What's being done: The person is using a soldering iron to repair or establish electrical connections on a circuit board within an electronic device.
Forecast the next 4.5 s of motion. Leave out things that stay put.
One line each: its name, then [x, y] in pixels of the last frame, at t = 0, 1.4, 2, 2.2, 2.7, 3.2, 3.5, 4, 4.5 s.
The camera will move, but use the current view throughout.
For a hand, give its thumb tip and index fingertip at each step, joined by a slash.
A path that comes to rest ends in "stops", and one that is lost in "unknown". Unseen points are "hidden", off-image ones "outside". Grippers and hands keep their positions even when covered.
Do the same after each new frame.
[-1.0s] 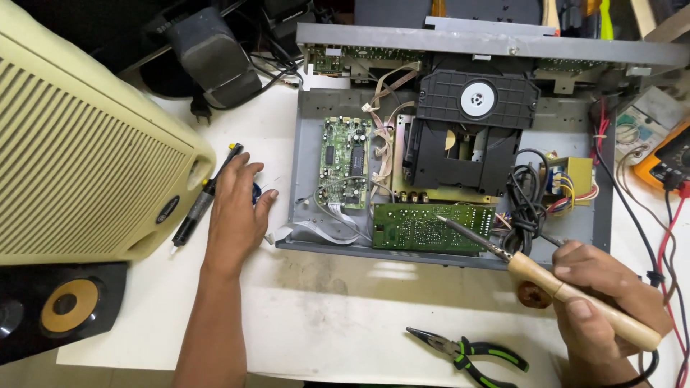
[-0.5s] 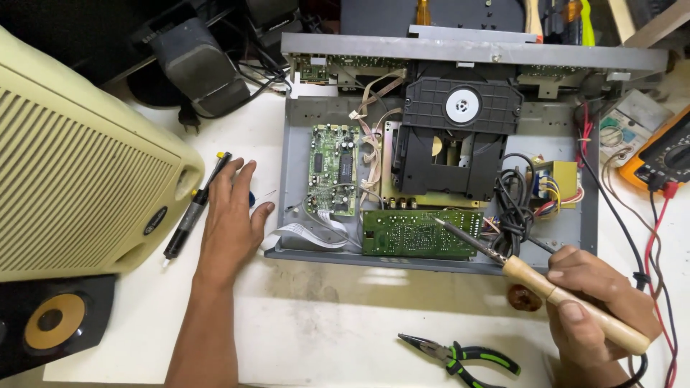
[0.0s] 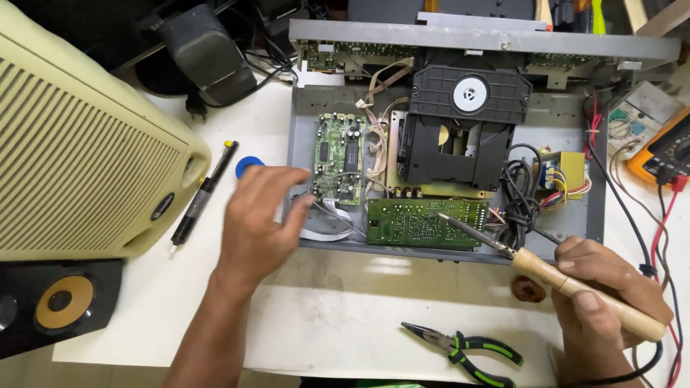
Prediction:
wooden-handled soldering iron: [547, 273] [611, 267] [605, 269] [608, 269] [588, 267] [582, 263] [581, 264] [579, 265] [601, 244]
left hand: [313, 198]/[310, 174] [366, 194]/[380, 192] [366, 194]/[372, 183] [367, 191]/[371, 182] [368, 193]/[372, 184] stops
right hand: [585, 294]/[567, 269] [662, 294]/[646, 273] [647, 291]/[634, 268] [653, 292]/[638, 269] [629, 287]/[615, 263] [619, 285]/[610, 258] [616, 284]/[607, 259] [603, 290]/[602, 263] [656, 278]/[642, 251]

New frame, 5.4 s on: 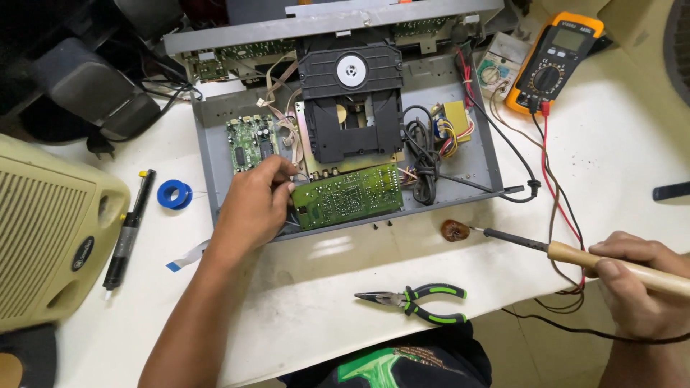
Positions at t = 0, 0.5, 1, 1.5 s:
wooden-handled soldering iron: [582, 259] [595, 269] [575, 263] [557, 261]
right hand: [603, 264]/[598, 252] [613, 270]/[609, 259] [589, 264]/[588, 252] [568, 261]/[568, 252]

